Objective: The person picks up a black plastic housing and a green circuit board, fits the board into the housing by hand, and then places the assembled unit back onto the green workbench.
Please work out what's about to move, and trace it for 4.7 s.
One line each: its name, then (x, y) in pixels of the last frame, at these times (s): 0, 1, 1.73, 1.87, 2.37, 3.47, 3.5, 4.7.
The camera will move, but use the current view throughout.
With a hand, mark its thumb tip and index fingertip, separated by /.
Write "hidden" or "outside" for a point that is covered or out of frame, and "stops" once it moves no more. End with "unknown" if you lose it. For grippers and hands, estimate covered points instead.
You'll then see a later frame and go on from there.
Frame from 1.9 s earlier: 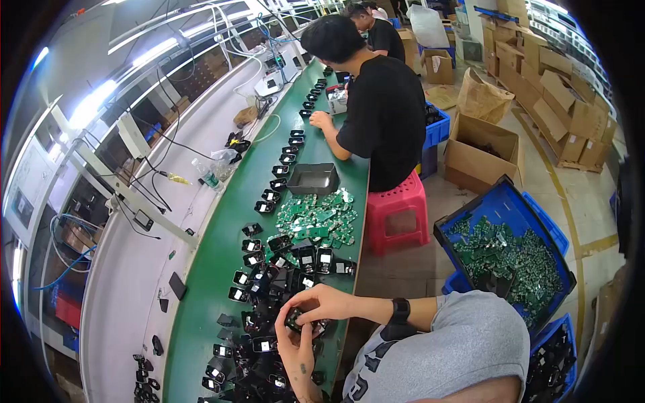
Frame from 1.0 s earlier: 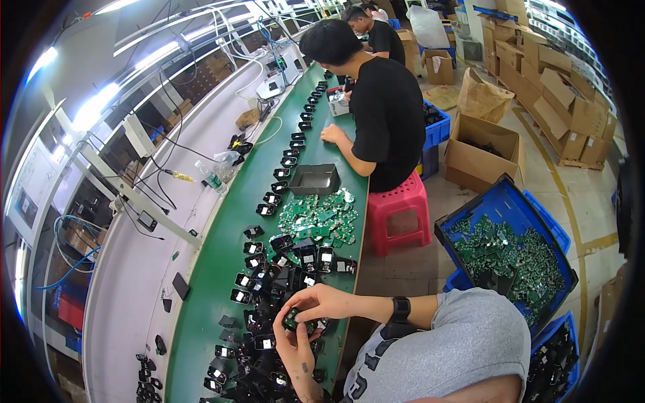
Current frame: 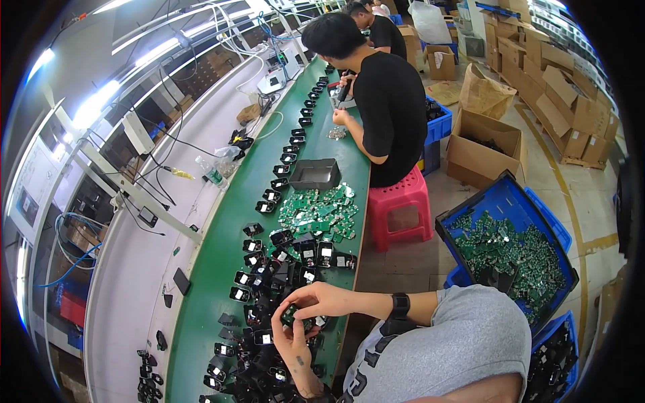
black plastic housing: (290, 316) (290, 316) (290, 316) (290, 316) (293, 317) (292, 330) (288, 332) hidden
green circuit board: (289, 315) (289, 315) (289, 315) (289, 315) (292, 316) (291, 329) (287, 331) hidden
left hand: (297, 319)/(286, 305) (296, 319)/(285, 304) (297, 319)/(284, 304) (298, 319)/(284, 304) (300, 320)/(288, 304) (294, 331)/(278, 316) (291, 333)/(274, 318) outside
right hand: (297, 317)/(284, 309) (296, 314)/(283, 306) (297, 316)/(285, 308) (297, 317)/(286, 308) (299, 317)/(287, 308) (302, 284)/(296, 279) (303, 273)/(298, 268) (333, 196)/(340, 186)

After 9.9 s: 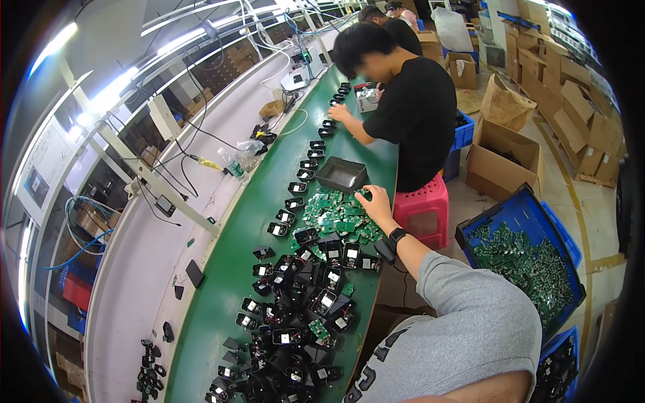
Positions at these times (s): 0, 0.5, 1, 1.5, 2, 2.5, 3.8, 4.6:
black plastic housing: hidden hidden hidden hidden hidden hidden (256, 373) (263, 356)
green circuit board: (365, 193) (366, 193) (370, 192) hidden hidden hidden (283, 333) (275, 343)
right hand: (357, 196)/(365, 188) (359, 196)/(366, 188) (363, 194)/(369, 187) (368, 174)/(368, 169) (390, 163)/(388, 158) (401, 163)/(396, 159) (285, 313)/(276, 335) (282, 339)/(279, 339)

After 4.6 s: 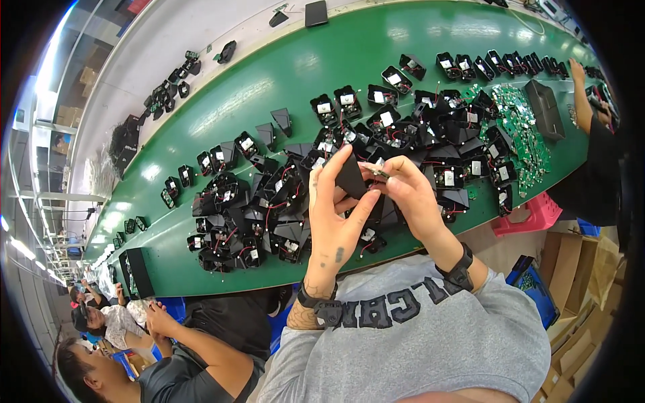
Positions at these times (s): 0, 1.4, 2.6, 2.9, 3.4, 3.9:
black plastic housing: (349, 175) (343, 185) (353, 199) (359, 196) (361, 202) (372, 188)
green circuit board: (375, 171) (360, 175) (376, 179) (378, 175) (384, 187) (397, 197)
left hand: (376, 194)/(346, 151) (374, 190)/(334, 162) (378, 192)/(362, 176) (379, 195)/(368, 178) (382, 199)/(378, 182) (379, 203)/(377, 167)
right hand: (391, 178)/(382, 171) (386, 187)/(381, 176) (383, 186)/(372, 188) (383, 188)/(373, 189) (386, 192)/(381, 178) (406, 187)/(402, 188)

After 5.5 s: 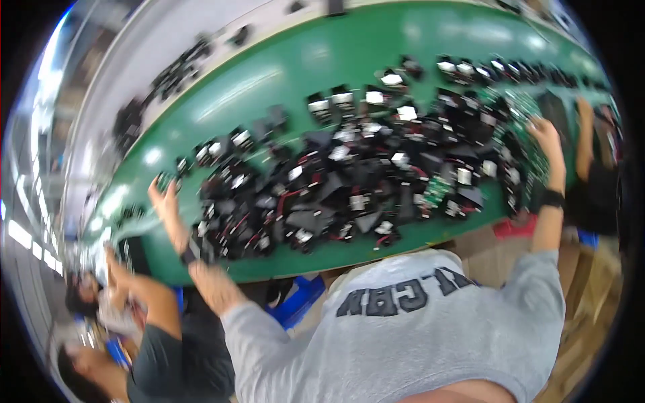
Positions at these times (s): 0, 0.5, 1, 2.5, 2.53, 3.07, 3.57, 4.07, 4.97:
black plastic housing: (183, 165) (183, 165) (184, 145) (386, 179) (386, 179) (380, 167) (374, 162) (388, 170) (391, 169)
green circuit board: hidden (559, 112) (525, 157) (412, 179) (411, 180) (403, 173) (399, 161) (393, 169) (396, 164)
left hand: (175, 177)/(162, 172) (176, 171)/(168, 164) (190, 148)/(182, 139) (380, 189)/(380, 157) (380, 189)/(380, 156) (385, 183)/(375, 145) (398, 181)/(370, 138) (394, 175)/(383, 149) (393, 173)/(383, 148)
right hand: (536, 128)/(540, 122) (561, 124)/(561, 121) (538, 146)/(536, 139) (418, 163)/(405, 158) (417, 164)/(405, 159) (415, 164)/(409, 138) (417, 158)/(424, 149) (411, 167)/(416, 149) (406, 174)/(409, 167)

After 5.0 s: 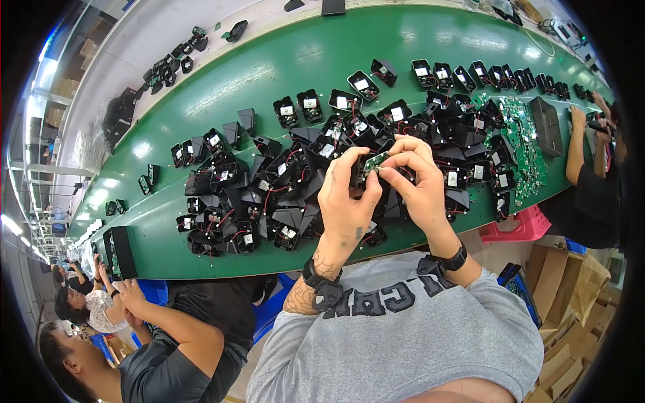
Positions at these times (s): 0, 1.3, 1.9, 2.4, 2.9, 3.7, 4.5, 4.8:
black plastic housing: (369, 169) (364, 172) (379, 173) (384, 179) (379, 183) (160, 162) (146, 176) (146, 176)
green circuit board: (375, 164) (385, 178) (378, 173) (384, 178) (378, 182) (159, 161) (145, 176) (145, 176)
black plastic housing: (178, 155) (178, 155) (178, 155) (178, 155) (178, 155) (178, 155) (164, 162) (164, 164)
green circuit board: hidden hidden hidden hidden hidden (505, 107) (548, 123) (528, 148)
left hand: (372, 173)/(362, 148) (371, 178)/(364, 149) (383, 189)/(375, 155) (388, 192)/(381, 153) (384, 193)/(379, 159) (161, 171)/(161, 157) (183, 148)/(174, 142) (172, 155)/(164, 157)
right hand: (385, 174)/(388, 168) (393, 186)/(393, 176) (398, 190)/(404, 180) (386, 184)/(378, 152) (380, 186)/(370, 158) (505, 105)/(514, 104) (558, 129)/(559, 114) (538, 153)/(539, 137)

